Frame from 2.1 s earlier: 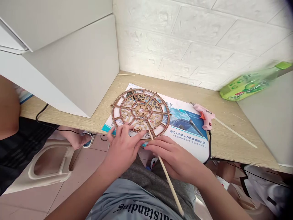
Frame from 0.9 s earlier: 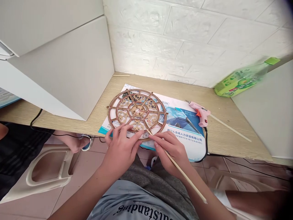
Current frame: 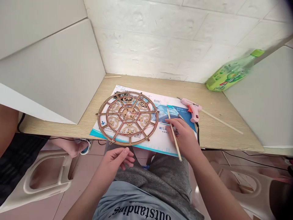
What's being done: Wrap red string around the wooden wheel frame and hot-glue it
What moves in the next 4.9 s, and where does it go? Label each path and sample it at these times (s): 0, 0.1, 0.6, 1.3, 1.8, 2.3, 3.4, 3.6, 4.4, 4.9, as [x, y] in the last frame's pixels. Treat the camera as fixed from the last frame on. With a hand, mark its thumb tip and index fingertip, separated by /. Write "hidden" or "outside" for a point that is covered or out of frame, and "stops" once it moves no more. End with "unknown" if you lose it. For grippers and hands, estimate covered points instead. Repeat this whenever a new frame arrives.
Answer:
round wooden wheel frame: [129, 114] [130, 115] [127, 119] [118, 123] [118, 123] [119, 123] [132, 127] stops
wooden stick: [174, 134] [172, 133] [170, 129] [166, 124] [167, 110] stops
thin red string: hidden hidden hidden hidden hidden hidden [140, 109] [141, 115] [143, 121] [143, 129]
left hand: [130, 146]/[132, 156] [133, 144]/[134, 152] [117, 146]/[117, 150] [103, 160]/[109, 160] [125, 161]/[130, 156] [134, 162]/[136, 153] [165, 180]/[170, 184] [152, 191]/[159, 196] [136, 118]/[126, 127] [127, 121]/[118, 126]
right hand: [169, 125]/[165, 121] [167, 126]/[163, 121] [171, 125]/[165, 116] [164, 112]/[162, 108] [145, 128]/[155, 134] [156, 125]/[160, 122] [143, 107]/[140, 111] [140, 114]/[141, 118] [153, 125]/[147, 125] [155, 133]/[150, 133]

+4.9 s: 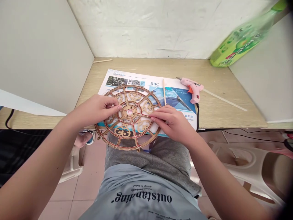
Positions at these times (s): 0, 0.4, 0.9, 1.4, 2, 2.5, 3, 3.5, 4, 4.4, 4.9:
thin red string: [140, 114] [141, 115] [141, 115] [150, 115] [148, 116] [147, 116] stops
left hand: [122, 108]/[113, 113] [120, 107]/[116, 109] [125, 109]/[129, 105] [147, 115]/[144, 117] [145, 116]/[141, 118] [143, 113]/[141, 116] [138, 112]/[137, 116] [137, 112]/[139, 116] [132, 110]/[132, 112] [133, 113]/[136, 116] [136, 110]/[135, 114]
right hand: [152, 117]/[147, 118] [153, 117]/[147, 118] [153, 117]/[147, 117] [156, 115]/[151, 115] [154, 117]/[150, 118] [152, 116]/[149, 118] [154, 119]/[150, 121] [154, 121]/[152, 122] [156, 119]/[154, 123] [156, 119]/[152, 122] [155, 119]/[152, 122]

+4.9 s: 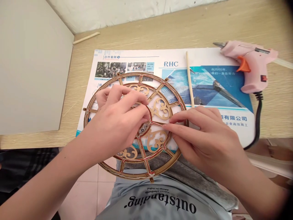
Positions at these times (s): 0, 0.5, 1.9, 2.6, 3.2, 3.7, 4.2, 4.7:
left hand: [141, 116]/[142, 121] [133, 114]/[138, 120] [131, 116]/[140, 121] [130, 116]/[137, 122] [153, 119]/[152, 124] [154, 117]/[151, 125] [151, 127]/[158, 126] [150, 133]/[160, 125]
right hand: [174, 128]/[168, 133] [174, 127]/[169, 134] [173, 126]/[169, 130] [172, 127]/[168, 131] [172, 128]/[167, 131] [174, 131]/[166, 129] [172, 131]/[165, 128] [172, 132]/[164, 128]

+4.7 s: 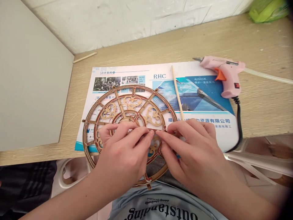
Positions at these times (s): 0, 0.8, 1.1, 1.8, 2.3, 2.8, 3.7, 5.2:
left hand: [145, 140]/[153, 132] [147, 141]/[155, 131] [145, 140]/[155, 131] [146, 128]/[149, 127] [153, 131]/[151, 132] [149, 133]/[153, 137] [147, 129]/[147, 135] [147, 127]/[145, 134]
right hand: [164, 138]/[157, 134] [166, 143]/[157, 135] [175, 135]/[166, 132] [167, 127]/[163, 129] [168, 130]/[159, 129] [173, 131]/[165, 133] [174, 138]/[163, 136] [173, 152]/[159, 139]

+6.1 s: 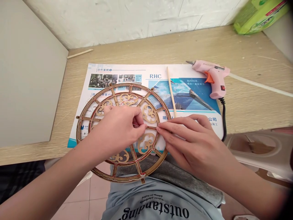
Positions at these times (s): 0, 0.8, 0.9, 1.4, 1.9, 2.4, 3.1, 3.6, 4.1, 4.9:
thin red string: [152, 127] [157, 127] [158, 127] [158, 127] [158, 128] [159, 128] [157, 129] [155, 128] [150, 128] [150, 128]
left hand: [142, 126]/[141, 131] [147, 136]/[155, 132] [148, 138]/[155, 134] [144, 133]/[156, 132] [144, 135]/[156, 131] [142, 136]/[156, 131] [145, 138]/[156, 130] [140, 139]/[151, 130] [140, 137]/[150, 132] [134, 128]/[147, 129]
right hand: [165, 136]/[158, 131] [175, 132]/[160, 131] [176, 131]/[161, 131] [168, 127]/[159, 127] [165, 126]/[162, 130] [173, 125]/[162, 127] [167, 135]/[158, 132] [168, 129]/[160, 132] [160, 130]/[152, 131] [161, 129]/[157, 136]

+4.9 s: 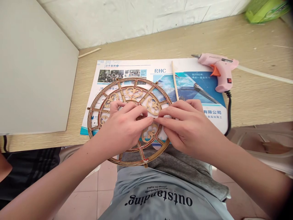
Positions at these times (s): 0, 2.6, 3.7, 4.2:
thin red string: [154, 119] [151, 115] [150, 120] [147, 121]
left hand: [139, 120]/[151, 121] [141, 129]/[148, 134] [138, 119]/[148, 125] [138, 121]/[151, 123]
right hand: [164, 120]/[161, 127] [147, 108]/[134, 99] [142, 95]/[132, 92] [138, 97]/[128, 90]

